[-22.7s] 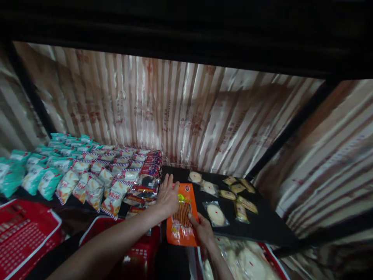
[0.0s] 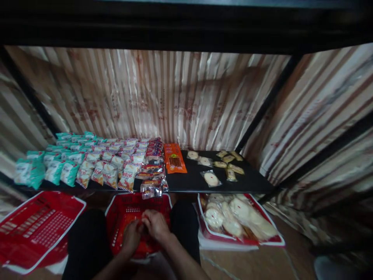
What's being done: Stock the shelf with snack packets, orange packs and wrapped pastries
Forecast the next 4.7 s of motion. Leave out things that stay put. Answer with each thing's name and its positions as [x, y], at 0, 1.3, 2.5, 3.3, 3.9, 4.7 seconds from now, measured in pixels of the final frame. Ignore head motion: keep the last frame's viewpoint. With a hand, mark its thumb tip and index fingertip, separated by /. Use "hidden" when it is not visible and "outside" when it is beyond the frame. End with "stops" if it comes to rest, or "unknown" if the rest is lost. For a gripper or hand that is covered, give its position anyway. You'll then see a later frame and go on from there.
orange snack pack: [136, 232] [168, 232] [193, 188] [187, 180] [178, 167] [177, 165]
left hand: [141, 225]/[144, 223] [165, 223]/[165, 222] [189, 182]/[191, 180] [184, 173]/[184, 172] [181, 172]/[178, 167] [181, 168]/[180, 168]
right hand: [145, 220]/[142, 220] [185, 215]/[185, 207] [194, 184]/[193, 178] [195, 179]/[195, 178] [186, 167]/[186, 163] [184, 168]/[184, 166]

